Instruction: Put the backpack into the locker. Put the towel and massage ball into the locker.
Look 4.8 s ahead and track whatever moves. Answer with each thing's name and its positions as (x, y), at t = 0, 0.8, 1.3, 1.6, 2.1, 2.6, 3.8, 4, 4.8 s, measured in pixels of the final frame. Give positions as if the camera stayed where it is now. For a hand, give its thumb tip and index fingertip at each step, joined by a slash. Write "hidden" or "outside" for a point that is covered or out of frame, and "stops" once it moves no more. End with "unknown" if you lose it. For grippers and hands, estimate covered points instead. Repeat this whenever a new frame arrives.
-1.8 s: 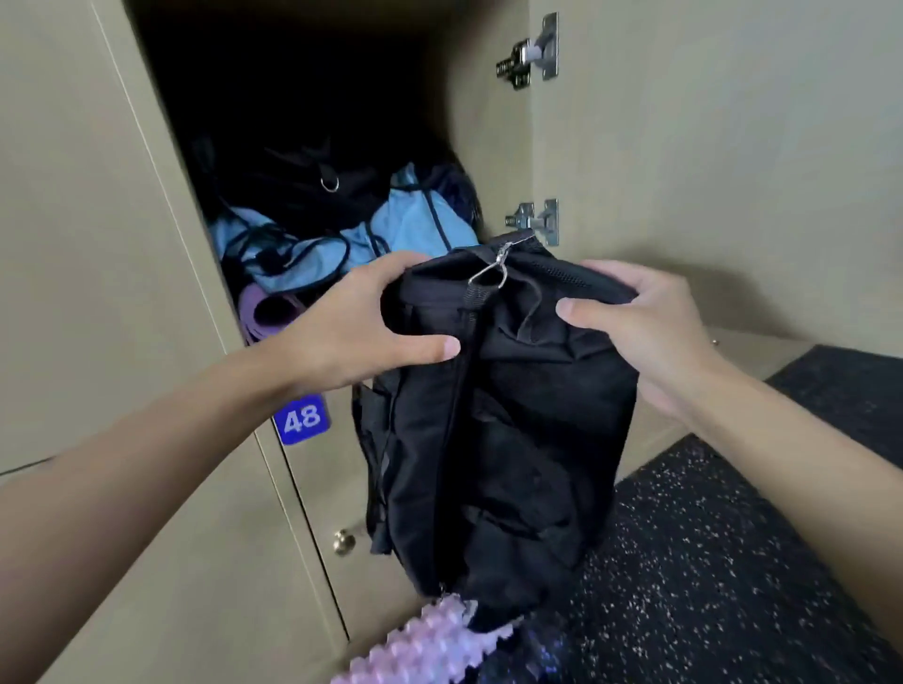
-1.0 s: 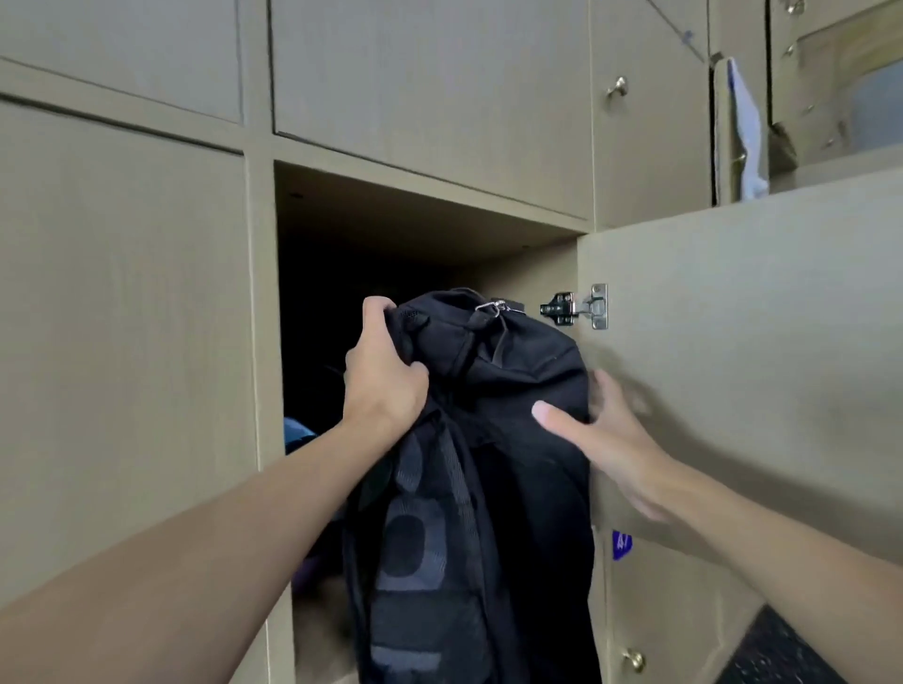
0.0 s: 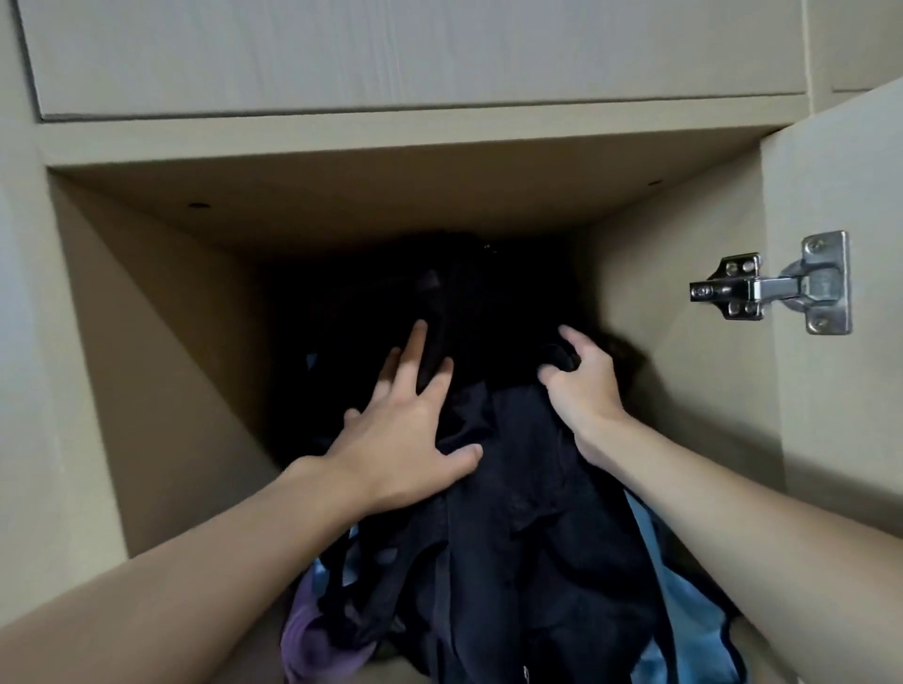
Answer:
black backpack: (501, 479) (502, 526) (460, 434) (455, 376) (445, 369) (452, 377) (440, 390) (445, 394) (383, 549)
left hand: (487, 448)/(453, 351) (488, 441)/(458, 354) (474, 401)/(452, 338) (478, 511)/(471, 363) (463, 425)/(441, 348) (469, 434)/(447, 375) (474, 446)/(432, 386) (476, 453)/(426, 373) outside
right hand: (543, 363)/(561, 318) outside/(522, 595) (463, 447)/(502, 386) (468, 376)/(499, 332) (474, 382)/(494, 324) (492, 408)/(500, 359) (475, 404)/(507, 360) (482, 399)/(514, 355) outside

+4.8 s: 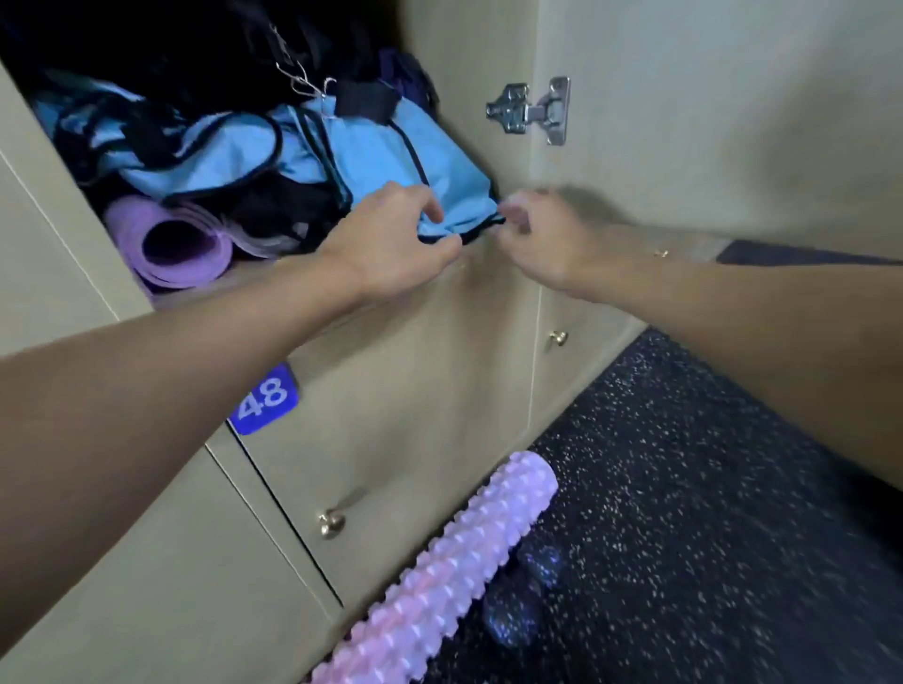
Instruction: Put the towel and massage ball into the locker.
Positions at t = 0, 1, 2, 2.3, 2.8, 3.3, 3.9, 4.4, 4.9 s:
light blue vest with black trim: hidden outside (498, 647) (516, 542) (482, 274) outside outside stops
left hand: (460, 239)/(438, 221) outside/(504, 664) (520, 591)/(508, 548) (526, 515)/(510, 464) (406, 245)/(380, 204) (351, 310)/(307, 295) (341, 297)/(279, 291) (328, 333)/(335, 313) outside
right hand: (489, 233)/(494, 220) (536, 658)/(535, 608) (489, 665)/(497, 573) (506, 546)/(515, 489) (469, 284)/(484, 243) (421, 16)/outside (196, 65)/outside (431, 353)/(410, 346) outside

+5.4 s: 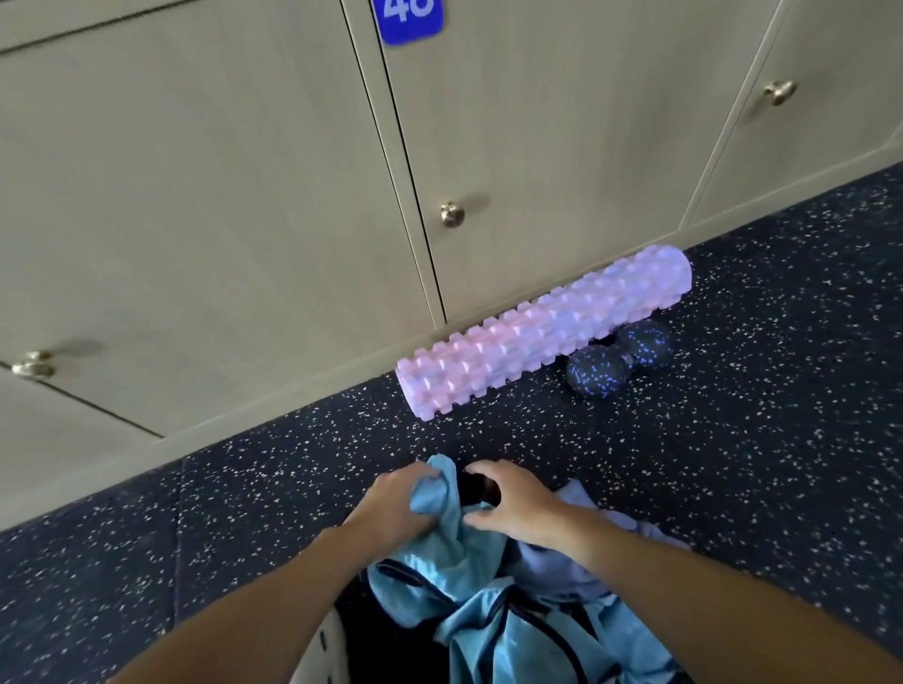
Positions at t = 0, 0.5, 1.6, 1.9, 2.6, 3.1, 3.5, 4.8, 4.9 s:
light blue vest with black trim: (437, 550) (479, 351) outside outside outside stops
lavender-blue towel: (586, 547) (586, 547) (586, 547) (586, 547) (586, 547) (586, 547) (586, 547) (655, 375) (640, 370)
left hand: (433, 514)/(442, 478) (491, 335)/(498, 294) outside outside outside outside (565, 322)/(577, 330) (596, 409)/(596, 380) (603, 426)/(599, 399)
right hand: (461, 518)/(465, 469) (462, 385)/(484, 293) outside outside outside outside (626, 364)/(622, 348) (685, 417)/(696, 393) (669, 435)/(683, 393)

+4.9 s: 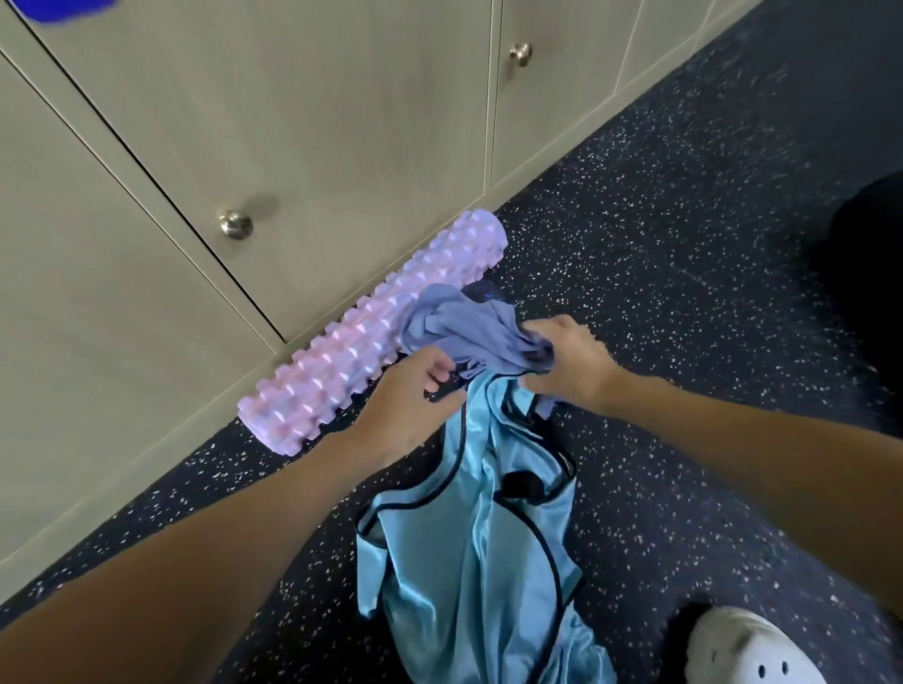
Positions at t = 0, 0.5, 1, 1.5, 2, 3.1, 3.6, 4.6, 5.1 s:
light blue vest with black trim: (477, 543) (493, 572) (461, 413) (460, 416) (368, 114) outside hidden hidden hidden
lavender-blue towel: (477, 333) (513, 340) (513, 340) (513, 340) (513, 340) (513, 340) (513, 340) (513, 340) (502, 345)
left hand: (465, 394)/(454, 371) (495, 511)/(498, 493) (447, 326)/(457, 302) (453, 345)/(454, 341) outside outside outside outside (468, 335)/(463, 317)
right hand: (523, 381)/(524, 339) (503, 440)/(509, 375) (470, 419)/(489, 353) (469, 371)/(456, 312) (401, 93)/(426, 65) outside unknown

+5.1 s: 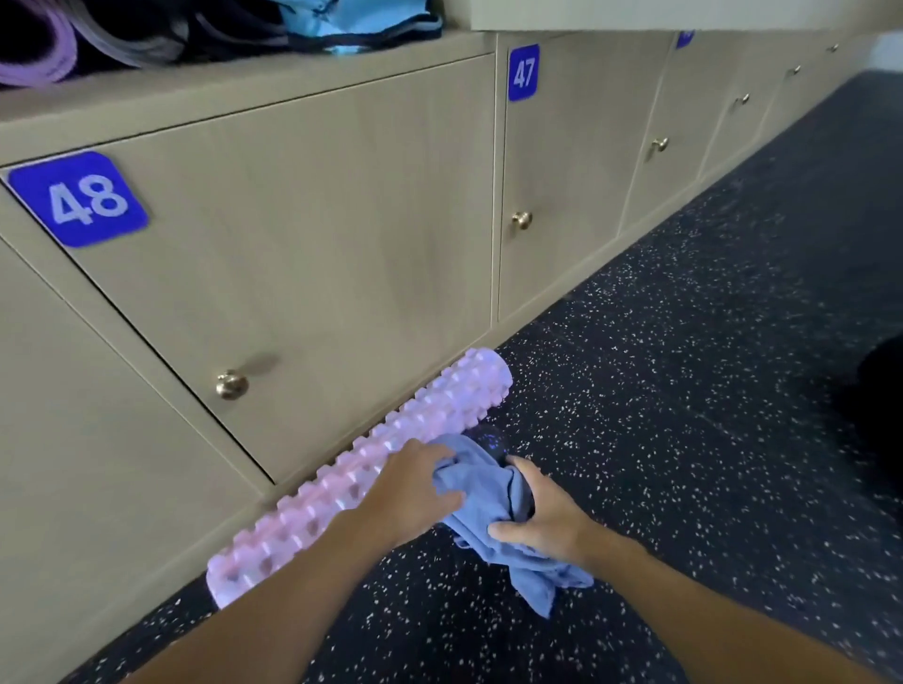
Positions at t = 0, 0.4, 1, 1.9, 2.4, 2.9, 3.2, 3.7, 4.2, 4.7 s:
lavender-blue towel: (497, 515) (471, 468) (341, 113) outside outside outside outside stops
black speckled peanut massage ball: hidden hidden hidden hidden hidden hidden hidden (439, 453) (467, 468) (478, 426)
left hand: (462, 496)/(458, 473) (483, 421)/(477, 411) (355, 104)/(355, 71) (261, 64)/(236, 64) (250, 71)/(243, 63) (244, 77)/(210, 61) (241, 71)/(228, 54) (317, 162)/(335, 130) (465, 513)/(447, 473) (471, 468)/(459, 413)
right hand: (492, 531)/(501, 468) (474, 437)/(475, 432) (388, 138)/(432, 100) outside outside outside outside (407, 216)/(390, 203) (462, 483)/(475, 436) (487, 421)/(501, 394)

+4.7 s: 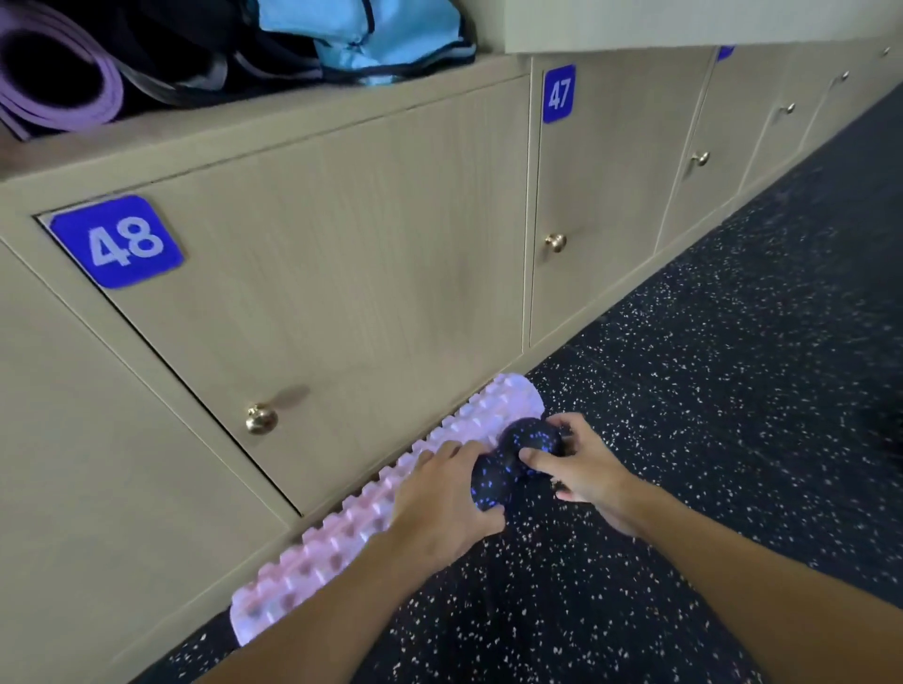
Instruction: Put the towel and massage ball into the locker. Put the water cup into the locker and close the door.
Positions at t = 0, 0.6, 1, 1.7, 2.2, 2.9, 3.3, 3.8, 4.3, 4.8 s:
black speckled peanut massage ball: (512, 463) outside (106, 8) (108, 32) (92, 61) stops
black water cup: hidden hidden hidden hidden hidden outside outside outside (800, 544) (486, 118)
left hand: (504, 506)/(491, 444) (197, 43)/outside (118, 101)/(93, 19) (151, 108)/(97, 19) (452, 154)/(437, 131) outside outside outside (741, 403)/(733, 387) (397, 93)/(409, 122)
right hand: (520, 453)/(535, 424) outside (128, 55)/outside (193, 85)/(248, 28) (527, 256)/(529, 225) outside outside outside (695, 474)/(716, 411) (550, 127)/(592, 144)

